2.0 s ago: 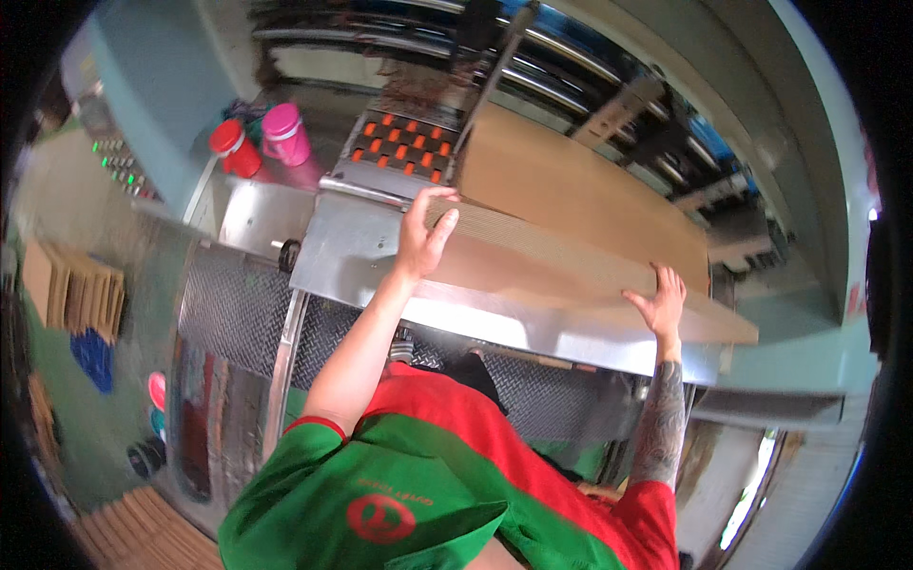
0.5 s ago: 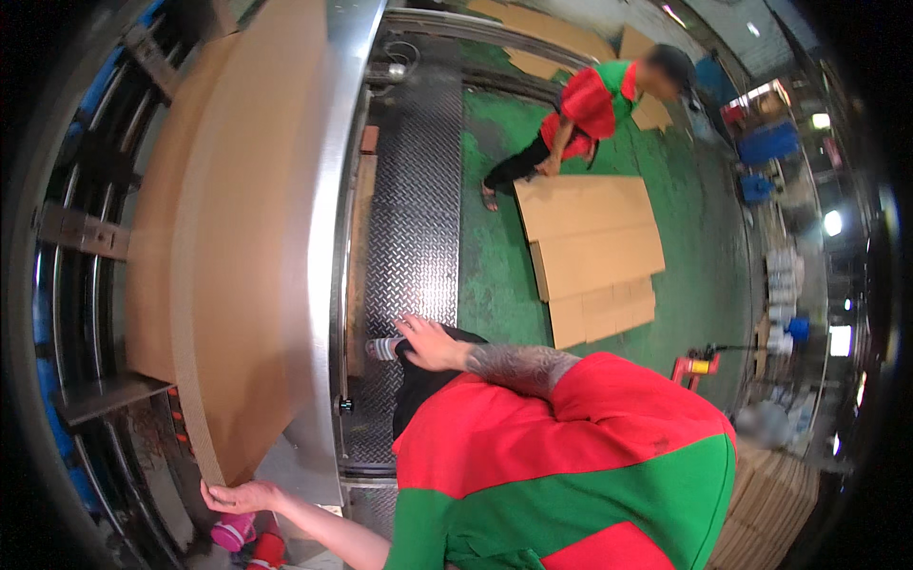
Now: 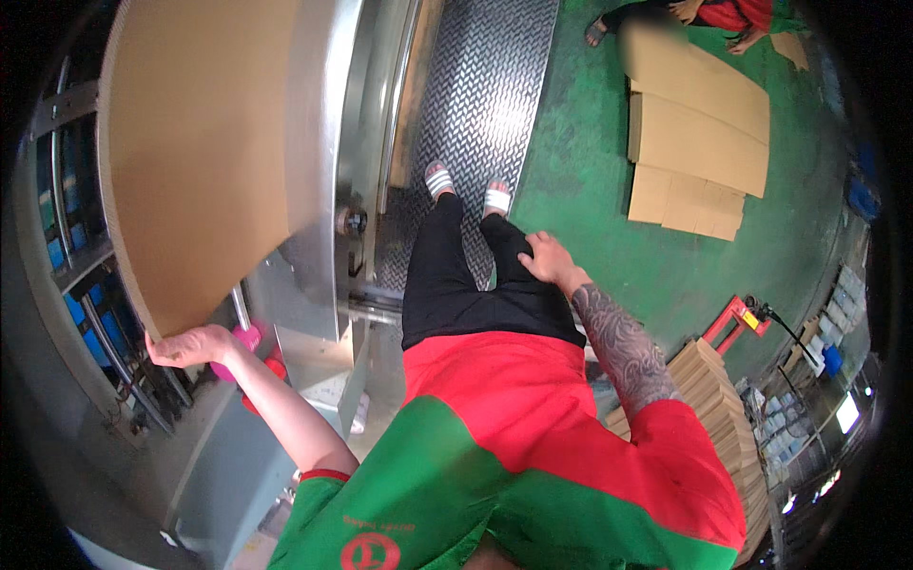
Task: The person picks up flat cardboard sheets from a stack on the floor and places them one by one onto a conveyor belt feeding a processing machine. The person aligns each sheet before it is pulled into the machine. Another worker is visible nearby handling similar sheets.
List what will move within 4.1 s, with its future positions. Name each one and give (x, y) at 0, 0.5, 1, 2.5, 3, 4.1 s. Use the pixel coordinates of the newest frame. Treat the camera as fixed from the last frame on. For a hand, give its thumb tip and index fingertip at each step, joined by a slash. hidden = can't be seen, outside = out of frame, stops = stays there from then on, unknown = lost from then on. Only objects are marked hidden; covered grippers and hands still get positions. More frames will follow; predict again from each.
bundle of flat brown cardboard sheets: (200, 135) (230, 145) hidden (214, 94) (219, 124) (213, 130)
left hand: (153, 356)/(152, 328) (119, 349)/(124, 332) unknown
right hand: (521, 258)/(530, 237) (511, 264)/(537, 237) (510, 255)/(538, 236) (521, 252)/(553, 234) (526, 252)/(549, 234) (519, 258)/(525, 244)

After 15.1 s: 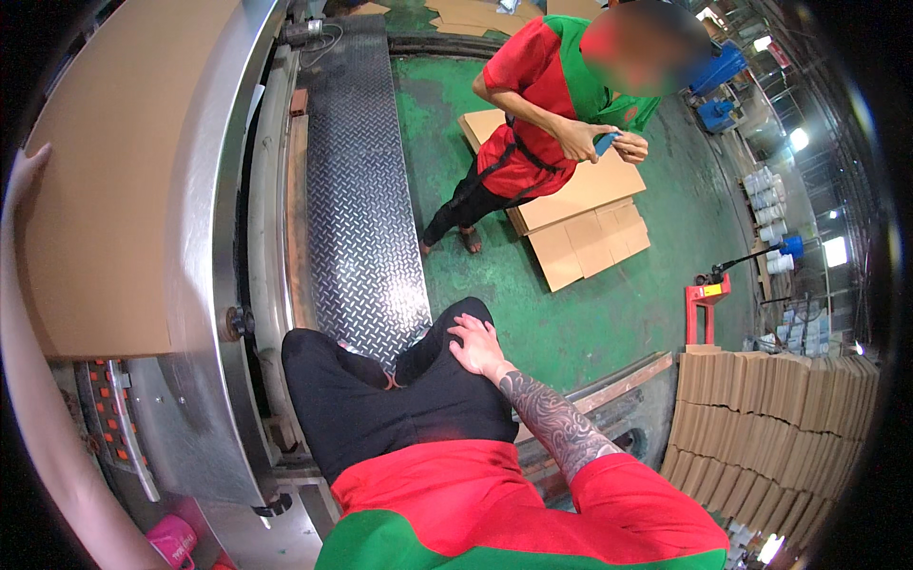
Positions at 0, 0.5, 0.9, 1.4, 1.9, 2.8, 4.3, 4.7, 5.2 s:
bundle of flat brown cardboard sheets: hidden hidden (107, 172) (117, 145) (118, 138) (109, 175) (100, 187) (99, 183) (108, 156)
right hand: (452, 346)/(450, 330) (450, 347)/(449, 332) (451, 343)/(450, 329) (430, 346)/(426, 332) (438, 343)/(436, 329) (448, 339)/(447, 326) stops

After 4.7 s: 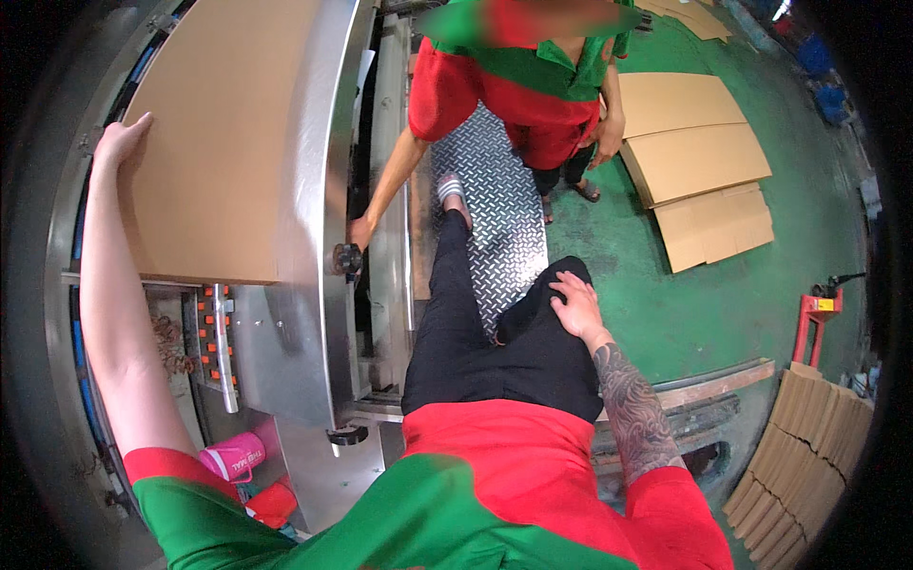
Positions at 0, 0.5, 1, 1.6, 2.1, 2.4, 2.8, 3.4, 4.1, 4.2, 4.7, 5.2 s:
bundle of flat brown cardboard sheets: (211, 142) (217, 121) (221, 115) (229, 145) (211, 96) (167, 83) (189, 101) (188, 16) (219, 61) (228, 62) (258, 93) (230, 87)
left hand: (149, 117)/(124, 137) (148, 119)/(121, 137) (148, 118)/(128, 135) (147, 126)/(127, 141) (159, 143)/(136, 153) (173, 112)/(149, 120) (151, 257)/(151, 306) (126, 368)/(139, 372) (139, 354)/(174, 370) (153, 345)/(189, 360) (317, 300)/(353, 289) (248, 252)/(277, 257)
right hand: (554, 302)/(553, 287) (553, 300)/(551, 287) (550, 301)/(550, 287) (548, 301)/(547, 283) (305, 86)/(281, 50) (207, 66)/(166, 68) (212, 67)/(180, 67) outside (330, 12)/(335, 37) (333, 12)/(343, 37) (331, 9)/(362, 29) (298, 25)/(311, 42)

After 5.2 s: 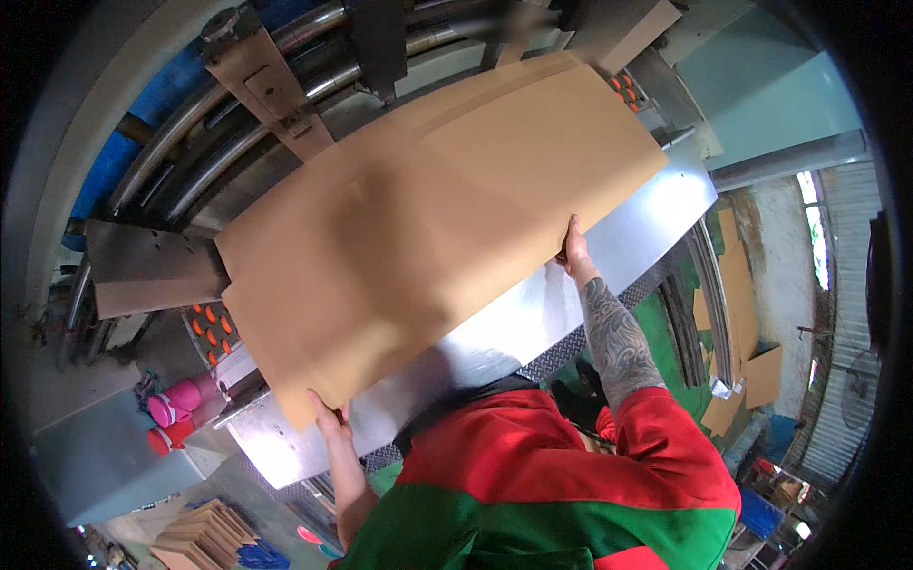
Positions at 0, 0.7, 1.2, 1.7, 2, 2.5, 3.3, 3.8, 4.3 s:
bundle of flat brown cardboard sheets: (449, 228) (411, 200) (418, 200) (415, 208) stops
left hand: (306, 389)/(319, 384) (271, 336)/(283, 339) (274, 337)/(288, 332) (322, 336)/(329, 326) (445, 451)/(447, 434) (363, 424)/(369, 402) (369, 489)/(360, 474) (366, 494)/(361, 479) (317, 470)/(311, 460)
right hand: (573, 212)/(552, 225) (529, 177)/(521, 201) (530, 182)/(522, 185) (502, 241)/(500, 231) (482, 427)/(487, 414) (479, 480)/(480, 475) (446, 521)/(445, 515) (390, 548)/(385, 541) (386, 561)/(379, 551)

